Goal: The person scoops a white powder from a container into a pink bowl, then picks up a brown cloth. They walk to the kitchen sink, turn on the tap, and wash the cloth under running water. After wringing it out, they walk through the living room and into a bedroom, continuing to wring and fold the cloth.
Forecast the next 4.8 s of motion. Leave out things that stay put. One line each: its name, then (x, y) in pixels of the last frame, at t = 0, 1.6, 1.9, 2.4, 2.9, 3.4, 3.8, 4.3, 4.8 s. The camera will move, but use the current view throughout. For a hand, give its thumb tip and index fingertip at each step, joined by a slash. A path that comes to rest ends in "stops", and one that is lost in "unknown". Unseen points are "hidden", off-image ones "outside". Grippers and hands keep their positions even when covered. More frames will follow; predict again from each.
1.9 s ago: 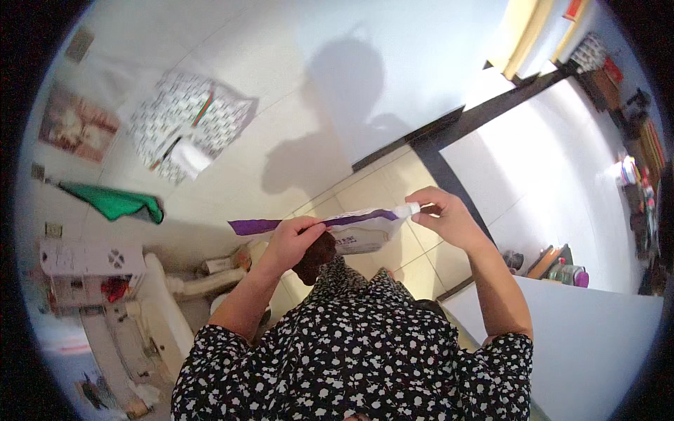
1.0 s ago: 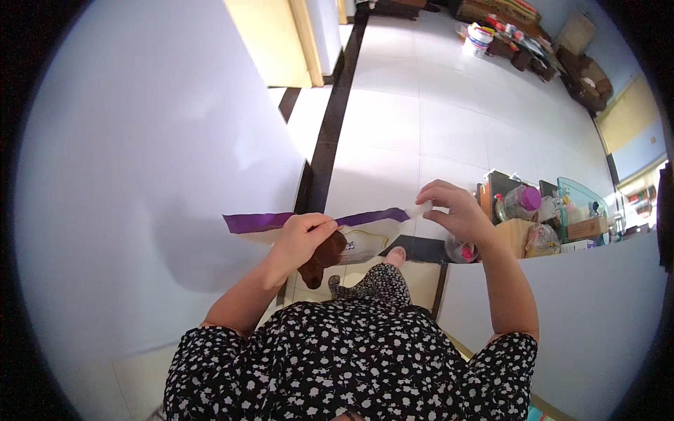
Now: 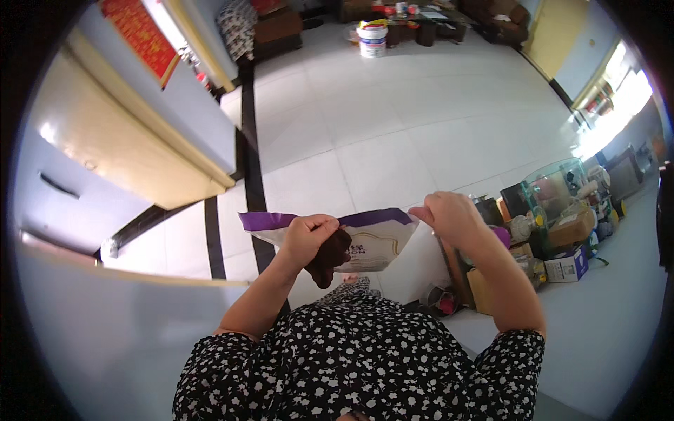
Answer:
white and purple spouted pouch: (353, 240) (468, 43) (492, 38) (525, 45) (552, 56) (566, 64) (578, 73) (595, 86) (604, 93)
brown cloth: (330, 256) (456, 40) (482, 35) (518, 43) (546, 55) (572, 68) (585, 79) (598, 91) (607, 97)
left hand: (335, 222)/(339, 228) (465, 36)/(464, 41) (489, 32)/(488, 36) (523, 41)/(523, 44) (549, 53)/(550, 56) (568, 63)/(568, 65) (582, 74)/(582, 76) (597, 86)/(598, 88) (605, 88)/(607, 88)
right hand: (416, 212)/(432, 211) (495, 53)/(497, 54) (512, 49)/(514, 49) (542, 54)/(545, 55) (549, 56)/(550, 56) (577, 69)/(574, 67) (591, 81)/(589, 81) (600, 91)/(597, 89) (611, 98)/(608, 97)

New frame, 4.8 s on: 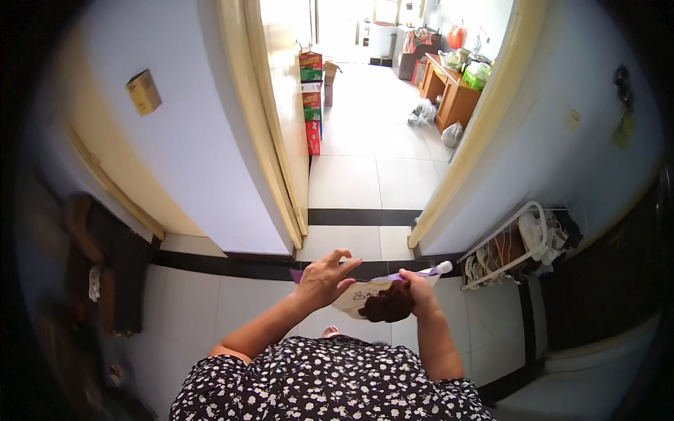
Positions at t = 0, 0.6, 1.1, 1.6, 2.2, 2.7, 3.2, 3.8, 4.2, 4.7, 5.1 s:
white and purple spouted pouch: (363, 293) (376, 145) (372, 89) (366, 65) (359, 59) (361, 48) (362, 43) (365, 39) (373, 37) (385, 45) (389, 52)
brown cloth: (388, 303) (399, 155) (386, 98) (384, 61) (395, 55) (392, 45) (386, 35) (390, 33) stops
left hand: (352, 284)/(358, 264) (368, 138)/(370, 137) (368, 84)/(369, 84) (360, 60)/(360, 61) (355, 54)/(355, 56) (356, 43)/(355, 44) (359, 39)/(358, 40) (362, 35)/(362, 36) (372, 34)/(371, 35) (385, 46)/(384, 47) (387, 52)/(387, 53)
right hand: (400, 268)/(387, 275) (403, 135)/(397, 141) (390, 86)/(386, 90) (385, 53)/(384, 56) (400, 50)/(398, 51) (396, 40)/(394, 41) (388, 34)/(387, 32) (392, 32)/(391, 31) (396, 31)/(395, 29) stops

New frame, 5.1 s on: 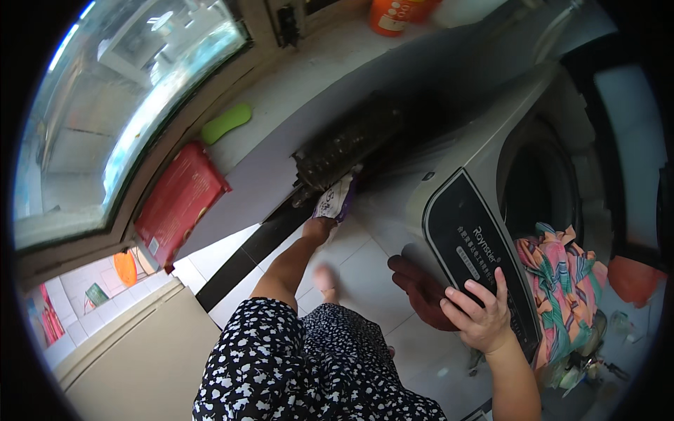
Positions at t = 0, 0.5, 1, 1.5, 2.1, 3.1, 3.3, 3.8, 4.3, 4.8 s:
white and purple spouted pouch: (335, 200) (314, 214) (300, 238) (300, 238) (300, 238) hidden hidden hidden hidden hidden
brown cloth: (421, 292) (422, 289) (431, 306) (409, 383) outside (87, 300) (68, 272) (56, 175) (78, 91) (131, 14)
chrome tap lever: hidden hidden hidden hidden hidden hidden (166, 50) (166, 50) (166, 50) (189, 27)
left hand: (334, 224)/(334, 223) (293, 226)/(292, 220) (365, 277)/(363, 234) (381, 384)/(393, 350) outside (76, 307)/(75, 296) (58, 272)/(58, 260) (47, 177)/(53, 168) (77, 80)/(81, 77) (133, 4)/(139, 4)
right hand: (457, 307)/(448, 305) (453, 309)/(448, 304) (458, 305)/(451, 301) (466, 394)/(460, 385) (187, 405)/(179, 401) (76, 272)/(80, 269) (60, 253)/(67, 254) (59, 153)/(62, 151) (114, 63)/(125, 53) (188, 19)/(202, 19)

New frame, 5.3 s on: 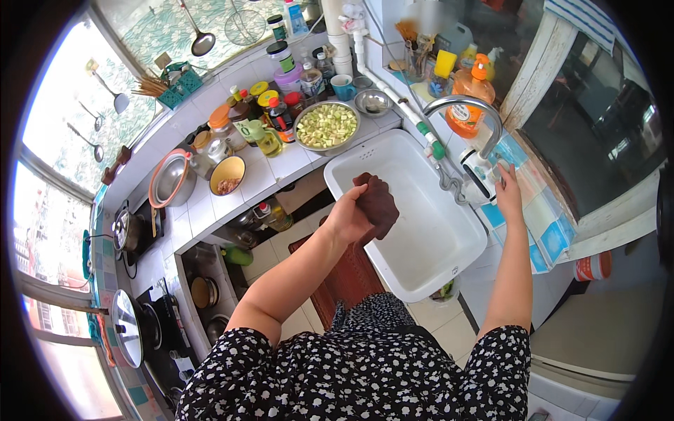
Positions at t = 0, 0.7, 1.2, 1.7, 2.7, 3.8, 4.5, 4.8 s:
brown cloth: (376, 206) (401, 147) (399, 159) (397, 180) (395, 183) (391, 161) (395, 162) (392, 176)
left hand: (364, 185)/(378, 182) (392, 123)/(409, 132) (401, 137)/(407, 149) (400, 155)/(410, 164) (407, 166)/(413, 174) (405, 144)/(407, 163) (401, 143)/(408, 161) (400, 163)/(407, 174)
right hand: (497, 181)/(498, 163) (467, 183)/(472, 177) (402, 156)/(410, 158) (419, 168)/(422, 174) (413, 163)/(413, 173) (382, 148)/(387, 155) (395, 153)/(403, 158) (408, 157)/(409, 165)

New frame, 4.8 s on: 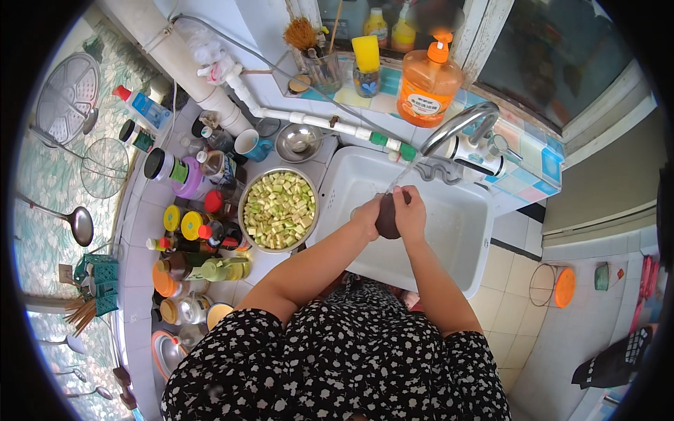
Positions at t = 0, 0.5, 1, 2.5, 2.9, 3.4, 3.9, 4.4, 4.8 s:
brown cloth: (389, 215) (385, 206) (407, 211) (452, 204) (457, 200) (468, 201) (445, 195) (407, 178) (409, 172)
left hand: (383, 193)/(396, 198) (371, 198)/(382, 193) (394, 199)/(409, 196) (448, 233)/(442, 208) (458, 211)/(446, 172) (474, 184)/(466, 181) (452, 197)/(441, 180) (401, 153)/(398, 153) (394, 146)/(400, 143)
right hand: (396, 189)/(399, 193) (513, 159)/(520, 146) (496, 166)/(498, 169) (449, 187)/(454, 183) (460, 193)/(469, 186) (482, 186)/(476, 182) (455, 179)/(444, 177) (503, 155)/(515, 152) (495, 159)/(500, 146)

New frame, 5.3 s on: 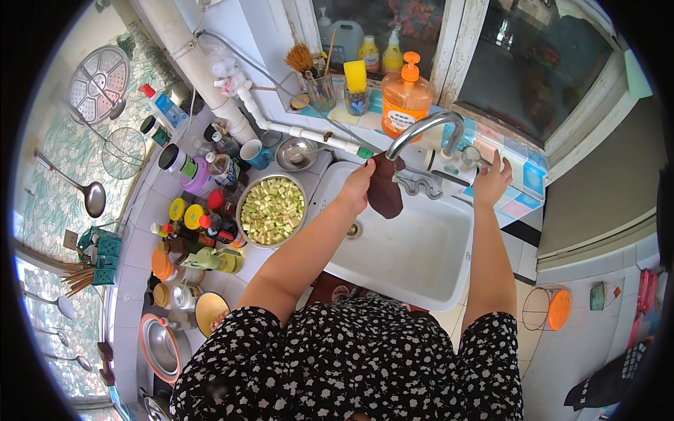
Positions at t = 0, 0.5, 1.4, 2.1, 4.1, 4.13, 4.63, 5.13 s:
brown cloth: (384, 187) (369, 189) (366, 204) (364, 199) (369, 202) (370, 202) (374, 213) (366, 207)
left hand: (373, 158)/(387, 159) (351, 156)/(370, 158) (358, 171)/(382, 189) (341, 170)/(355, 177) (352, 184)/(364, 184) (352, 184)/(364, 185) (359, 191)/(370, 194) (349, 185)/(362, 186)
right hand: (487, 167)/(494, 153) (398, 196)/(397, 201) (346, 203)/(350, 200) (385, 188)/(369, 190) (391, 179)/(389, 183) (393, 180)/(394, 183) (481, 166)/(483, 163) (470, 169)/(474, 173)

